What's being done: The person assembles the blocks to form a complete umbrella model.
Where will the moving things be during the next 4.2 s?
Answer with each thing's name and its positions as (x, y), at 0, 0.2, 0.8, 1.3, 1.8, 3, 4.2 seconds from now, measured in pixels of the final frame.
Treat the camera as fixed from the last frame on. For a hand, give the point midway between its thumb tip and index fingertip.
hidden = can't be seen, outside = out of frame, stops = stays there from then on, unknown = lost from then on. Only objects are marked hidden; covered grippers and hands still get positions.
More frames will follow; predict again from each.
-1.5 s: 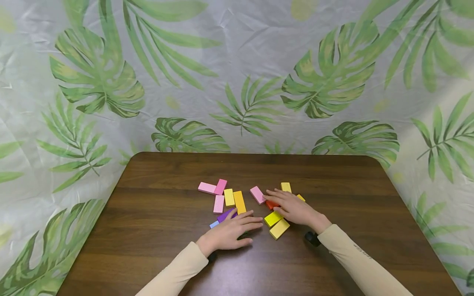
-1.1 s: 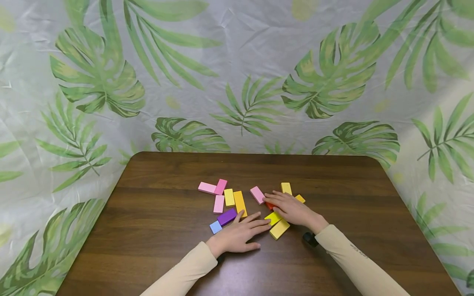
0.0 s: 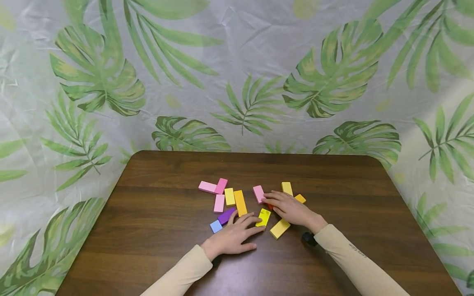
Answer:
light pink block: (259, 194) (260, 194) (260, 196) (260, 199) (260, 199) (259, 206) (261, 210)
right hand: (270, 204) (269, 204) (269, 206) (269, 209) (272, 206) (272, 214) (275, 214)

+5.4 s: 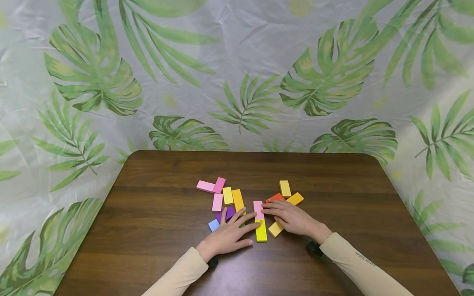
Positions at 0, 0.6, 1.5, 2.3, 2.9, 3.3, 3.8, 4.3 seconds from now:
red block: (275, 198) (272, 202) (268, 197) (260, 192) (259, 194) stops
right hand: (271, 213) (278, 205) (275, 200) (267, 196) unknown

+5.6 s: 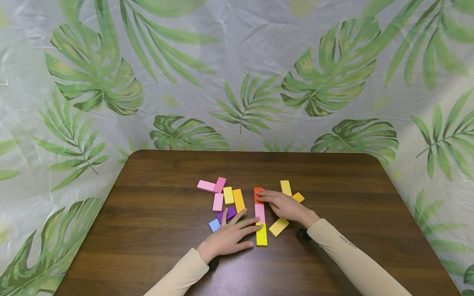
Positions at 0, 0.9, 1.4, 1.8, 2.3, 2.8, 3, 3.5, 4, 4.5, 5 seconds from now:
long orange block: (297, 198) (297, 198) (289, 204) (290, 204) (293, 205) (290, 201) (287, 197) (277, 189) (269, 185) stops
left hand: (261, 233) (264, 221) (267, 216) unknown
right hand: (265, 201) (280, 198) (295, 200) (296, 202) (296, 204) (293, 201) (290, 197) (280, 189) (273, 184) stops

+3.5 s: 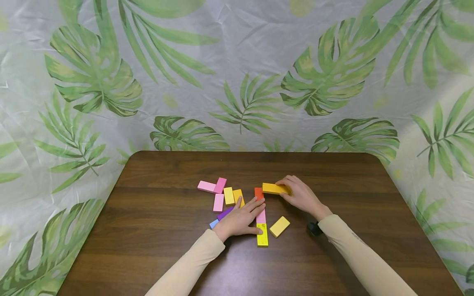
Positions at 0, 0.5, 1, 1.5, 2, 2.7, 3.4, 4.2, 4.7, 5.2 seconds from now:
long orange block: (276, 189) (269, 185) (266, 181) (267, 182) (270, 183) stops
right hand: (280, 189) (273, 184) (270, 181) (273, 183) stops

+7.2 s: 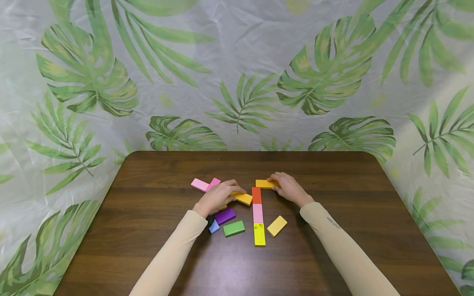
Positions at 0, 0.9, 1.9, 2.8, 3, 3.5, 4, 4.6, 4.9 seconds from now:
long orange block: (243, 198) (245, 181) (247, 183) (249, 182) (242, 182) stops
left hand: (245, 195) (247, 179) (249, 186) (258, 193) (262, 198) (263, 203) (263, 203) unknown
right hand: (273, 183) (272, 184) (272, 184) (272, 183) (273, 183) (272, 184) (273, 183) (282, 182) (286, 186)

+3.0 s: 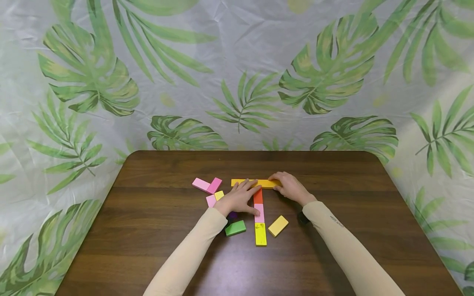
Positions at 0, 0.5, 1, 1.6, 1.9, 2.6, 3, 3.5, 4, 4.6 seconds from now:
pale yellow block: hidden hidden hidden (288, 188) (288, 188) (290, 185) (290, 182) (288, 180) stops
right hand: (274, 183) (274, 183) (275, 183) (283, 182) (288, 186) (291, 184) (291, 181) (289, 178) stops

